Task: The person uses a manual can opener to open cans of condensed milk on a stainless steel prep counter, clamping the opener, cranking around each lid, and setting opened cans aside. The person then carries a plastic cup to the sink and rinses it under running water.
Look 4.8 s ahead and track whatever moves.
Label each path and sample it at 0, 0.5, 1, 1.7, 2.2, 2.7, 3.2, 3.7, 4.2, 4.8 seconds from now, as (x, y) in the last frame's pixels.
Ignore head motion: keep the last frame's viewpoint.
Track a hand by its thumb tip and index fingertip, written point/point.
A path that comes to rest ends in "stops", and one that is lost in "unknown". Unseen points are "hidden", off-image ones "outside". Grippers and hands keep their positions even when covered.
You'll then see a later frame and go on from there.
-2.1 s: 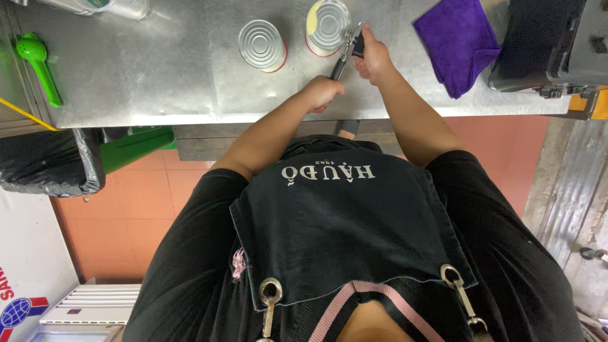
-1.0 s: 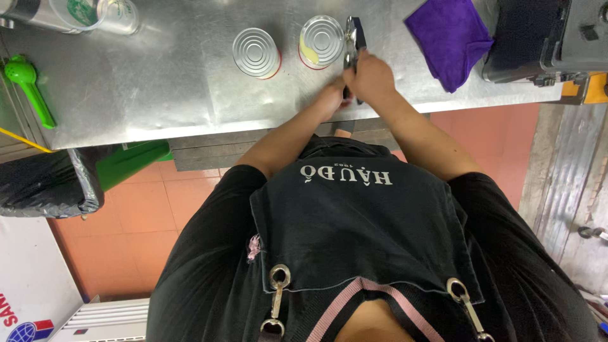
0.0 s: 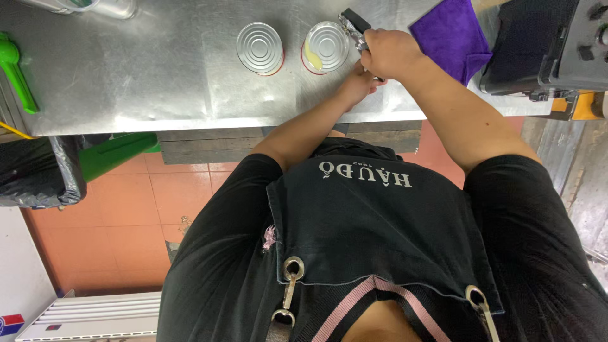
black-handled manual can opener: (360, 40) (355, 55) (362, 37) (361, 45) (373, 53) (362, 59) (356, 60) (356, 59) (361, 62) (368, 72)
condensed milk can: (325, 48) (325, 48) (325, 48) (325, 48) (358, 26) (351, 33) (343, 35) (344, 31) (347, 36) (350, 37)
round metal can lid: (327, 47) (327, 47) (327, 47) (327, 47) (363, 20) (355, 29) (347, 30) (347, 26) (350, 33) (353, 34)
left hand: (381, 62)/(381, 61) (372, 77)/(377, 75) (392, 81)/(391, 80) (369, 98)/(365, 88) (373, 91)/(360, 93) (355, 98)/(349, 101) (352, 98)/(346, 102) (351, 97)/(343, 101) (359, 84)/(349, 99) (361, 85)/(365, 98)
right hand: (366, 55)/(376, 46) (356, 67)/(370, 64) (355, 45)/(365, 66) (348, 46)/(355, 65) (387, 46)/(361, 59) (369, 67)/(383, 30) (373, 27)/(362, 59) (367, 37)/(374, 46) (372, 50)/(374, 41) (364, 75)/(385, 63)

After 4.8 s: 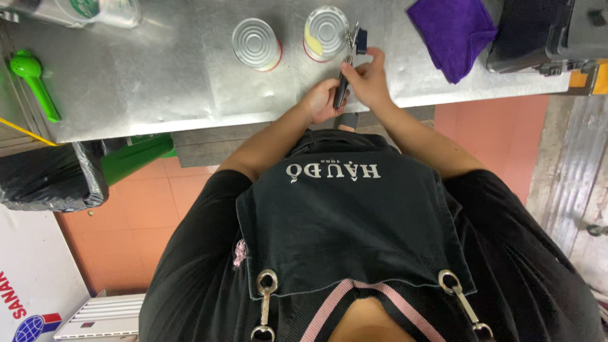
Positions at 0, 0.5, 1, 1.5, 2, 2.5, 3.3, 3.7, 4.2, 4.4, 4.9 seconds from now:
black-handled manual can opener: (349, 63) (351, 54) (352, 47) (350, 46) (355, 44) (351, 44) (348, 50) (347, 52) (354, 43) (356, 42) (364, 38)
left hand: (343, 77)/(349, 89) (352, 71)/(354, 83) (350, 62)/(358, 69) (344, 59)/(359, 67) (366, 84)/(360, 89) (355, 83)/(351, 89) (347, 88)/(343, 94) (345, 80)/(340, 92) (344, 67)/(352, 76) (350, 59)/(356, 66) (363, 59)/(373, 69)
right hand: (345, 66)/(366, 51) (348, 68)/(357, 61) (348, 61)/(361, 53) (343, 65)/(358, 53) (341, 57)/(341, 62) (357, 47)/(365, 15) (356, 57)/(365, 33) (369, 17)/(358, 50) (340, 64)/(355, 64) (347, 57)/(364, 56) (360, 55)/(373, 52)

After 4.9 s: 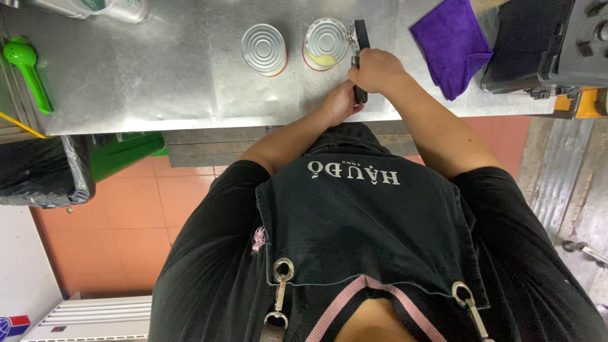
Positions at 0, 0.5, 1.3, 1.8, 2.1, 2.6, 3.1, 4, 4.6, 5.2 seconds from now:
black-handled manual can opener: (357, 54) (358, 54) (352, 53) (351, 61) (350, 58) (346, 61) (344, 58) (344, 50) (340, 48) (341, 53)
condensed milk can: (325, 45) (325, 45) (325, 45) (326, 41) (329, 37) (327, 38) (325, 33) (329, 22) (326, 21) (328, 26)
round metal can lid: (326, 42) (326, 42) (326, 42) (327, 38) (331, 34) (328, 34) (326, 29) (330, 17) (327, 16) (329, 22)
left hand: (357, 73)/(367, 81) (352, 69)/(370, 83) (367, 92)/(361, 89) (355, 97)/(345, 99) (353, 95)/(344, 101) (348, 96)/(339, 106) (344, 91)/(335, 101) (341, 82)/(332, 91) (335, 82)/(324, 91) (334, 90)/(320, 100)
right hand: (354, 69)/(366, 66) (356, 64)/(368, 59) (346, 70)/(348, 73) (361, 25)/(360, 46) (371, 28)/(367, 30) (363, 24)/(356, 54) (352, 55)/(361, 33) (349, 50)/(364, 19) (362, 14)/(356, 46) (360, 26)/(354, 58)

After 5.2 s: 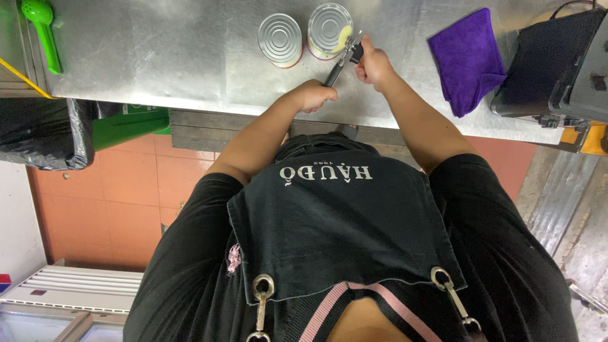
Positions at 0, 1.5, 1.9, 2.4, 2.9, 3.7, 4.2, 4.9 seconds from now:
black-handled manual can opener: (344, 59) (345, 68) (359, 69) (360, 74) (379, 64) (365, 76) stops
condensed milk can: (330, 31) (332, 40) (331, 47) stops
round metal can lid: (331, 28) (333, 35) (334, 44) (334, 44) (334, 44) (335, 38) (332, 31) (347, 14)
left hand: (336, 96)/(322, 105) (342, 107)/(335, 86) (353, 123)/(362, 107) (360, 102)/(365, 95) (356, 100)/(352, 80) (324, 97)/(319, 88) (326, 96)/(321, 87) (316, 96)/(317, 93)
right hand: (363, 32)/(357, 63) (346, 68)/(340, 87) (351, 84)/(360, 85) (357, 94)/(365, 91) (395, 73)/(405, 58) (338, 69)/(338, 25) (344, 45)/(347, 45) (366, 22)/(371, 23)

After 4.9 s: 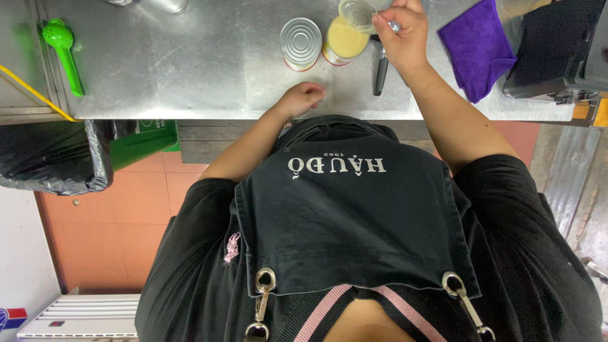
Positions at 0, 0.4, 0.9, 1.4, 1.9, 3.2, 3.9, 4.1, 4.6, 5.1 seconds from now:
black-handled manual can opener: (385, 55) (385, 55) (385, 55) (385, 55) (385, 55) (385, 55) (385, 55) (385, 55) (385, 55) (384, 79)
condensed milk can: (346, 41) (346, 41) (346, 41) (346, 41) (346, 41) (346, 41) (346, 41) (340, 85) outside outside
condensed milk can: (301, 44) (301, 44) (301, 44) (301, 44) (301, 44) (301, 44) (301, 44) (298, 86) (278, 82) (339, 63)
round metal can lid: (360, 12) (355, 24) (364, 40) (364, 36) (373, 39) hidden hidden hidden hidden hidden
left hand: (326, 93)/(326, 91) (328, 95)/(330, 95) (275, 122)/(278, 121) (231, 171)/(236, 173) (239, 186)/(244, 188) (159, 203)/(167, 197) (255, 139)/(237, 91) (308, 115)/(281, 59) (286, 104)/(266, 52) (340, 92)/(343, 27)
right hand: (375, 20)/(380, 20) (372, 33)/(373, 35) (386, 29)/(383, 33) (382, 32)/(383, 38) (392, 22)/(390, 32) (39, 101)/(74, 125) (369, 130)/(358, 126) (381, 96)/(357, 90) (335, 24)/(327, 23) (385, 92)/(391, 86)

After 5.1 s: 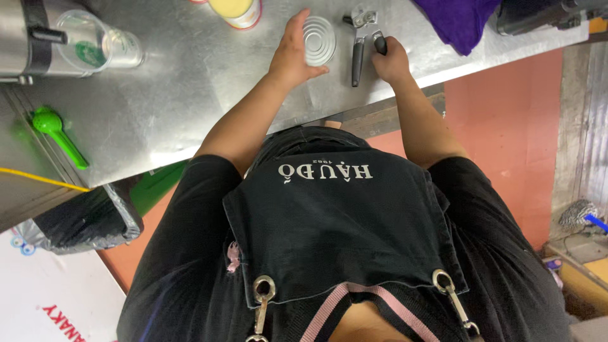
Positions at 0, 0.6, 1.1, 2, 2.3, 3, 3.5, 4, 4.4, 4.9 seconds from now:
black-handled manual can opener: (366, 38) (366, 15) (303, 33) (362, 42) (348, 34) (339, 32) (330, 38) (328, 44) (323, 50) (323, 55)
condensed milk can: (315, 42) (311, 30) (311, 30) (311, 30) (311, 30) (311, 30) (311, 30) (299, 34) (294, 36) (293, 38)
purple cloth: (458, 19) (465, 6) outside (411, 14) stops
left hand: (327, 70)/(305, 5) (349, 32)/(354, 34) (290, 53)/(299, 57) (362, 55)/(372, 58) (348, 47)/(366, 54) (361, 73)/(361, 71) (345, 72)/(340, 81) (338, 81)/(335, 88) (331, 87)/(328, 93) (310, 73)/(327, 82)
right hand: (373, 49)/(377, 41) (420, 7)/(438, 2) (435, 24)/(444, 14) (357, 54)/(370, 52) (340, 46)/(352, 39) (327, 45)/(338, 54) (338, 34)/(336, 10) (336, 2)/(337, 30) (329, 22)/(336, 39) (328, 40)/(327, 32)

